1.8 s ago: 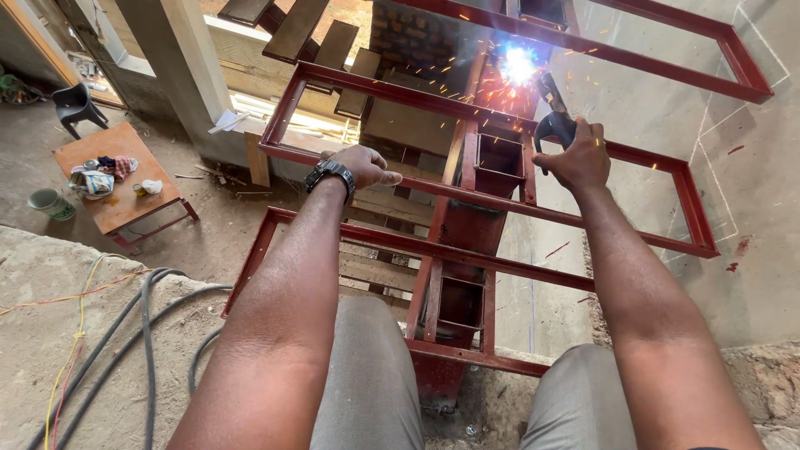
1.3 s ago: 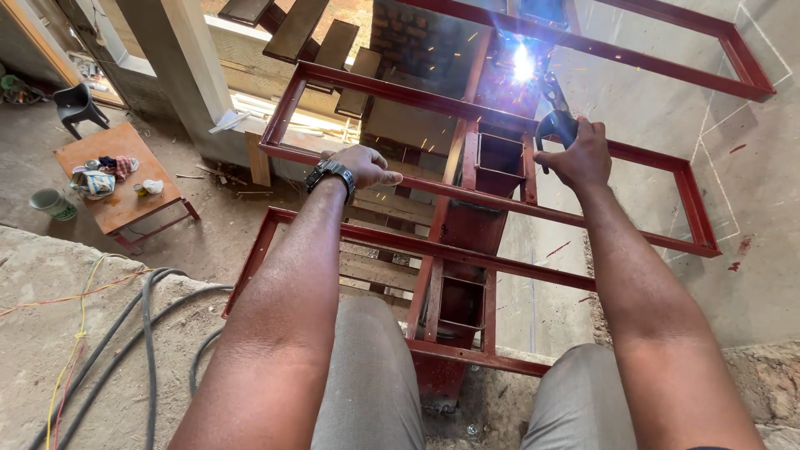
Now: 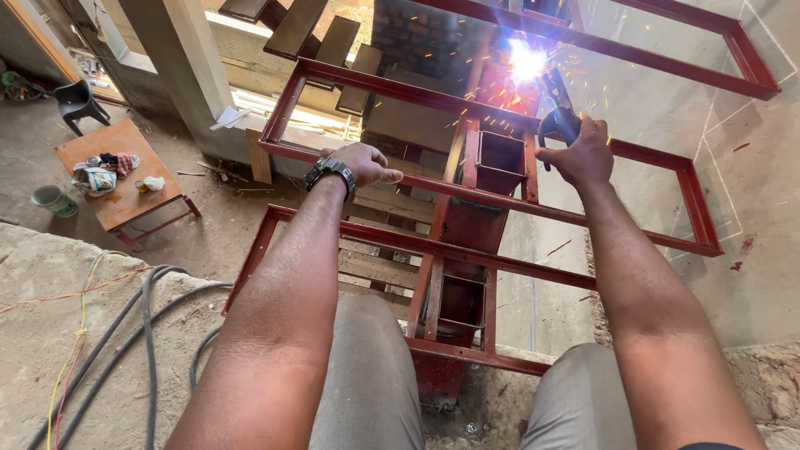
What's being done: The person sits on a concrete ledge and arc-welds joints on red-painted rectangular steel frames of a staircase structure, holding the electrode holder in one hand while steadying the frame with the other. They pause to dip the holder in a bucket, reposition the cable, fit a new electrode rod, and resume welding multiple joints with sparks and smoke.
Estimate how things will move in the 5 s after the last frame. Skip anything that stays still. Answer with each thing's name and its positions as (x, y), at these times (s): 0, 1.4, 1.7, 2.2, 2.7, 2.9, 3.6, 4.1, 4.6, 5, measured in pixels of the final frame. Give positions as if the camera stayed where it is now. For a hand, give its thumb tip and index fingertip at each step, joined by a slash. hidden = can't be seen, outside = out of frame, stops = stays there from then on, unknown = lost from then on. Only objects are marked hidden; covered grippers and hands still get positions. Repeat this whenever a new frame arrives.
right hand: (537, 155)/(584, 117) (538, 155)/(583, 120) (536, 156)/(585, 119) (536, 155)/(583, 120) (535, 157)/(578, 125) (534, 156)/(583, 122) (535, 154)/(578, 123) (536, 155)/(573, 131) stops

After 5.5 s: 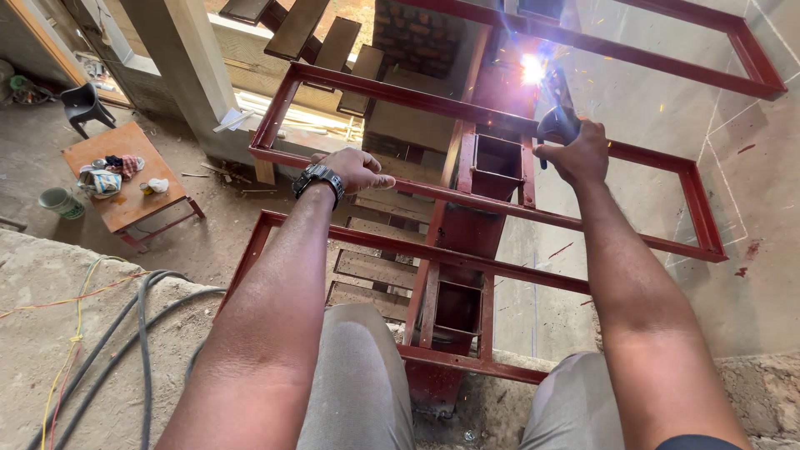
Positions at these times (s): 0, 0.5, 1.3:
right hand: (537, 151)/(572, 125) (538, 150)/(547, 133) (540, 149)/(576, 130)

